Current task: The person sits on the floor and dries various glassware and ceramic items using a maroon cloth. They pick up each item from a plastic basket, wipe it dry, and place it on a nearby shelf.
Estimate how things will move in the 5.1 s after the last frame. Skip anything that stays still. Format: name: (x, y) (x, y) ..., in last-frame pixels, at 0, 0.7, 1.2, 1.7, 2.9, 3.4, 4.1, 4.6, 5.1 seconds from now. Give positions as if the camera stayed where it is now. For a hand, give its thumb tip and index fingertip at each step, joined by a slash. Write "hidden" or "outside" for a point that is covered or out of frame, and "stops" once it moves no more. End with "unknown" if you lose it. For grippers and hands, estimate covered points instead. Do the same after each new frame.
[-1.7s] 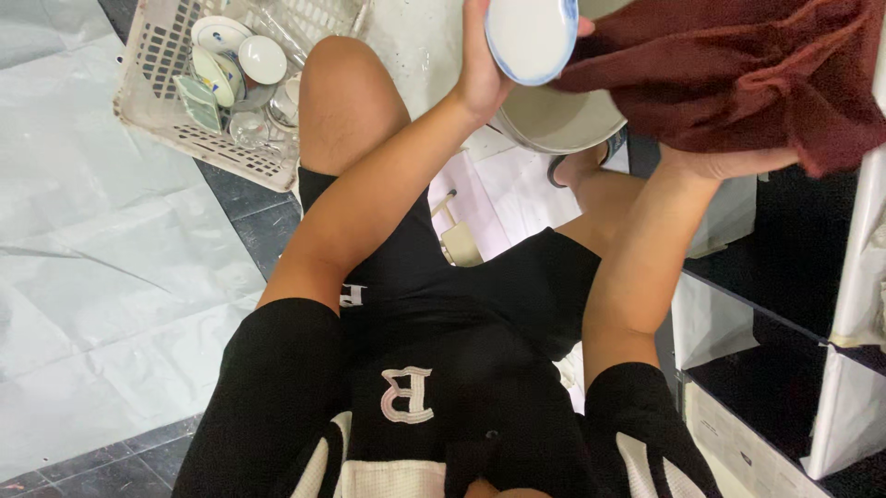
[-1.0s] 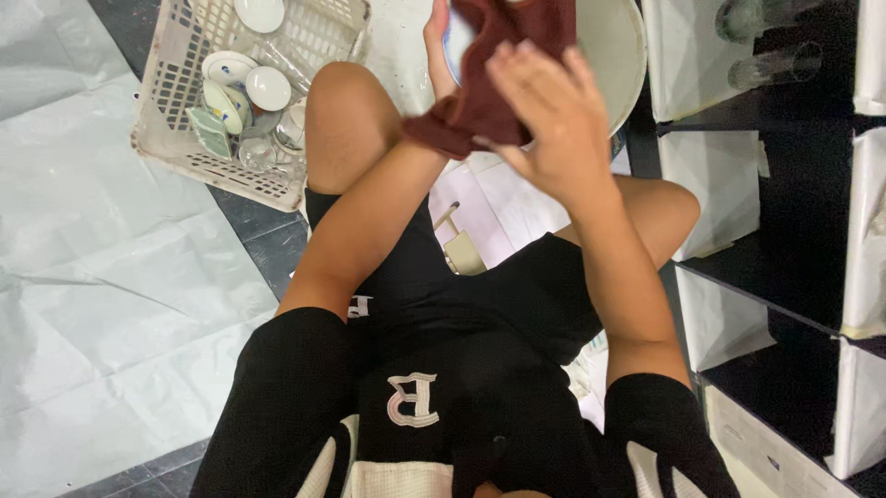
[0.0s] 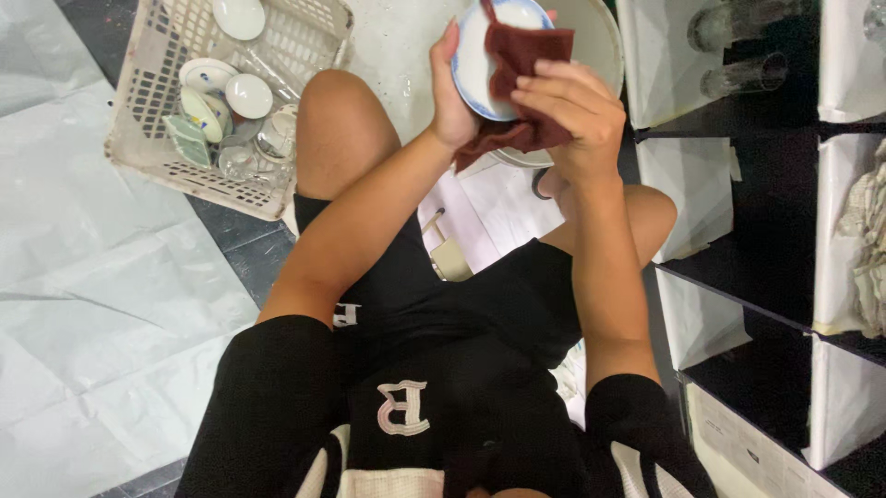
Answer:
maroon cloth: (526, 86) (550, 120) (530, 135) (581, 129) (588, 163) (602, 125) (579, 139) (558, 158) (516, 151)
blue and white ceramic dish: (498, 58) (533, 88) (539, 99) (546, 121) (559, 149) (570, 105) (585, 108) (546, 146) (564, 108)
left hand: (446, 26)/(532, 16) (531, 76)/(531, 64) (526, 86)/(533, 74) (520, 116)/(539, 90) (538, 138)/(551, 133) (548, 105)/(536, 103) (555, 122)/(531, 132) (534, 129)/(504, 137) (547, 108)/(532, 123)
right hand: (523, 110)/(520, 88) (549, 110)/(568, 91) (528, 131)/(527, 116) (564, 125)/(588, 109) (594, 139)/(607, 146) (605, 112)/(617, 113) (583, 114)/(605, 112) (565, 140)/(573, 132) (531, 140)/(533, 123)

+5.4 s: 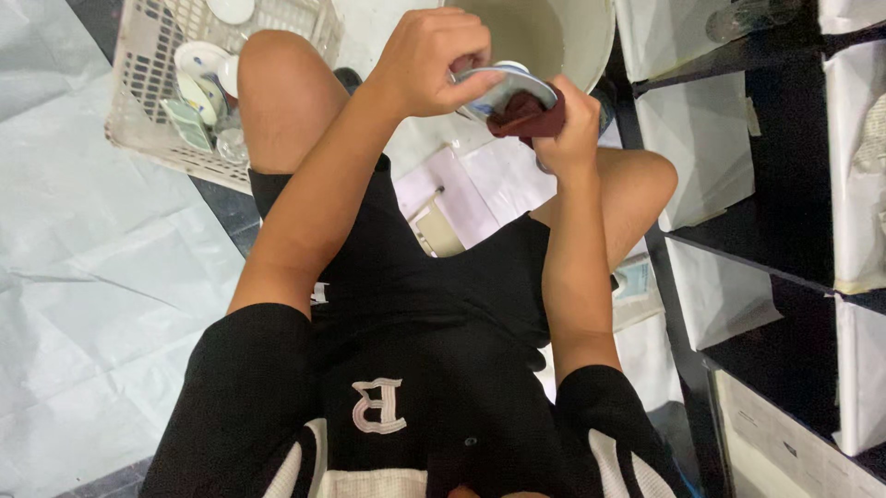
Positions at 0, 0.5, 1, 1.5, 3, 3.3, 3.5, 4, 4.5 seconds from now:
maroon cloth: (526, 116) (515, 109) (518, 90) (442, 73) (498, 43) (492, 35) (494, 38) (486, 63) (498, 32)
blue and white ceramic dish: (505, 89) (522, 65) (488, 18) hidden hidden hidden hidden hidden hidden
left hand: (494, 78)/(466, 67) (488, 39)/(469, 53) outside/(438, 13) (475, 79)/(482, 34) (478, 17)/(447, 30) (464, 5)/(447, 25) (471, 20)/(470, 11) (478, 20)/(468, 22) (479, 30)/outside
right hand: (521, 112)/(535, 104) (518, 95)/(523, 89) (511, 93)/(523, 70) (425, 145)/(462, 13) (524, 51)/(532, 22) (515, 58)/(523, 43) (515, 62)/(525, 43) (520, 50)/(529, 23) (509, 53)/(531, 27)

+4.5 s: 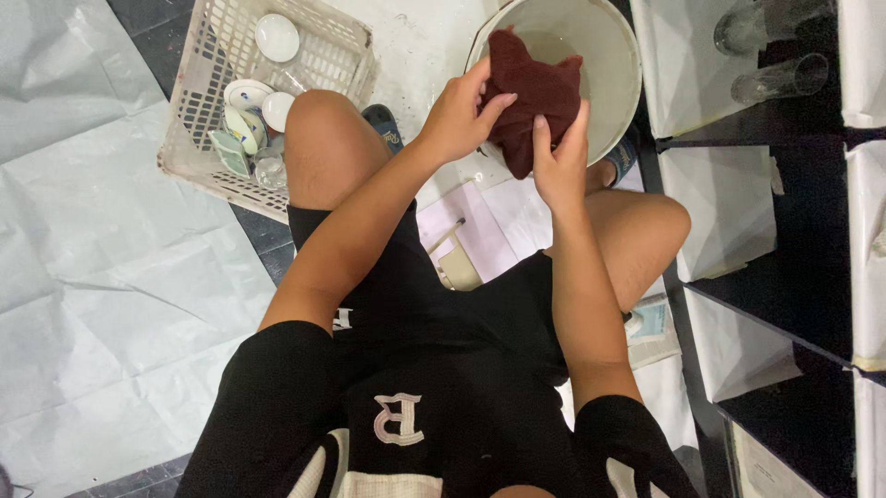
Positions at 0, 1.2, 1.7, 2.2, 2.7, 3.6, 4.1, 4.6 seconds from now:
maroon cloth: (530, 100) (534, 103) (526, 124) (555, 125) (542, 126) (538, 115) (543, 110) (534, 134)
left hand: (512, 98)/(513, 69) (518, 85)/(497, 68) (520, 87)/(511, 84) (532, 122)/(522, 101) (529, 108)/(528, 89) (521, 97)/(526, 72) (519, 86)/(505, 79) (524, 101)/(516, 92)
right hand: (539, 118)/(561, 95) (538, 122)/(574, 87) (545, 123)/(544, 108) (565, 122)/(586, 100) (567, 116)/(580, 104) (558, 116)/(554, 99) (534, 125)/(630, 92) (561, 117)/(560, 108)

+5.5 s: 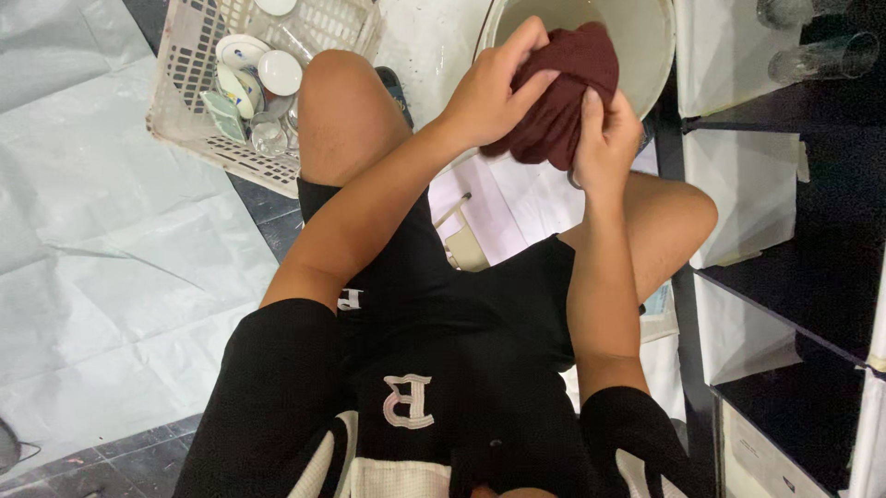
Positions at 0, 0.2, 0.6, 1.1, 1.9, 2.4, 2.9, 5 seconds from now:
maroon cloth: (561, 94) (545, 105) (557, 89) (566, 96) (578, 118) (574, 121) (592, 105) (628, 144)
left hand: (549, 73)/(538, 53) (538, 73)/(526, 56) (538, 88)/(534, 60) (548, 86)/(552, 62) (558, 102)/(573, 76) (561, 107)/(563, 89) (596, 93)/(610, 67) outside/(645, 10)
right hand: (590, 92)/(580, 88) (579, 96)/(566, 111) (556, 104)/(576, 68) (583, 107)/(582, 97) (605, 124)/(614, 105) (574, 125)/(604, 91) (611, 107)/(612, 92) (651, 146)/(644, 113)

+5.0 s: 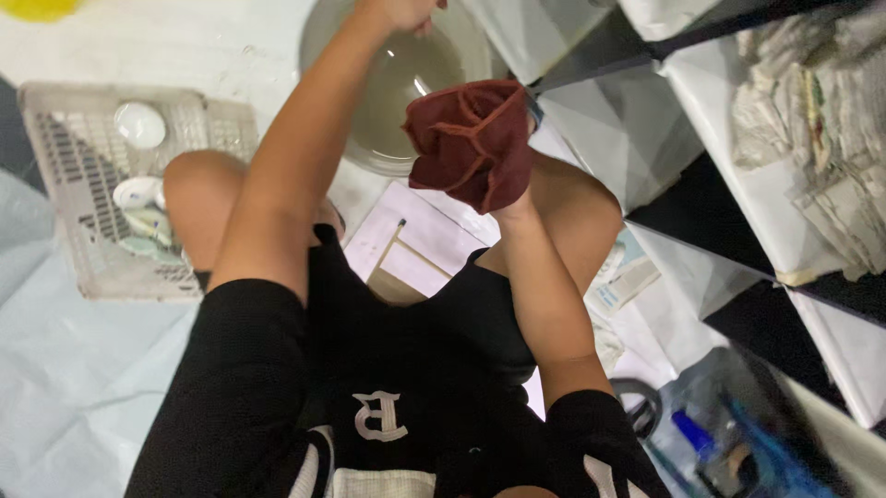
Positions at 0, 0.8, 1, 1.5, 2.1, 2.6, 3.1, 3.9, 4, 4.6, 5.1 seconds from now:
maroon cloth: (471, 142) (267, 271) (254, 282) (259, 278) (235, 295) (239, 290) (291, 276) (489, 212) (492, 211) (356, 214) (381, 155)
clear drinking glass: (192, 255) (192, 255) (192, 255) (192, 255) (192, 255) (129, 260) (87, 196) (408, 95) (403, 97) (338, 173) (352, 128)
left hand: outside/(439, 4) (85, 230)/(92, 225) (107, 245)/(107, 240) (182, 250)/(132, 245) (195, 245)/(151, 238) (134, 257)/(92, 264) (65, 161)/(70, 148) (422, 109)/(408, 57) (425, 120)/(404, 68) (355, 200)/(348, 169) (372, 172)/(347, 113)
right hand: (488, 137)/(474, 105) (289, 227)/(246, 230) (267, 238)/(235, 246) (270, 239)/(243, 245) (246, 259)/(220, 268) (249, 258)/(224, 266) (299, 265)/(270, 249) (533, 208)/(498, 175) (534, 206)/(499, 170) (365, 216)/(349, 198) (387, 169)/(367, 137)

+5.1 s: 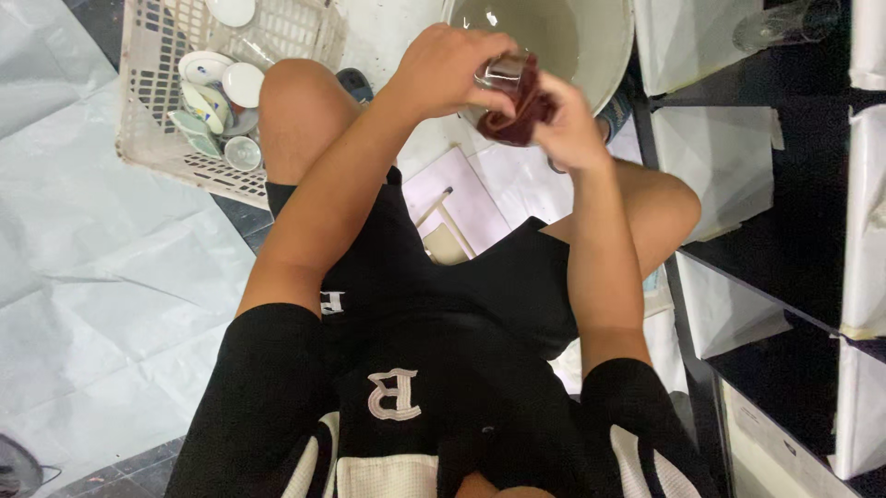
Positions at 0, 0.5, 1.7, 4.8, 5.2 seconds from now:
maroon cloth: (515, 111) (648, 87) (532, 126) (504, 90) (511, 98)
clear drinking glass: (498, 75) (511, 80) (504, 103) hidden (459, 46)
left hand: (511, 122)/(508, 57) (526, 117)/(525, 57) (503, 134)/(530, 76) unknown
right hand: (515, 126)/(508, 88) (645, 97)/(676, 79) (535, 138)/(524, 99) (503, 142)/(514, 106) (496, 154)/(509, 102)

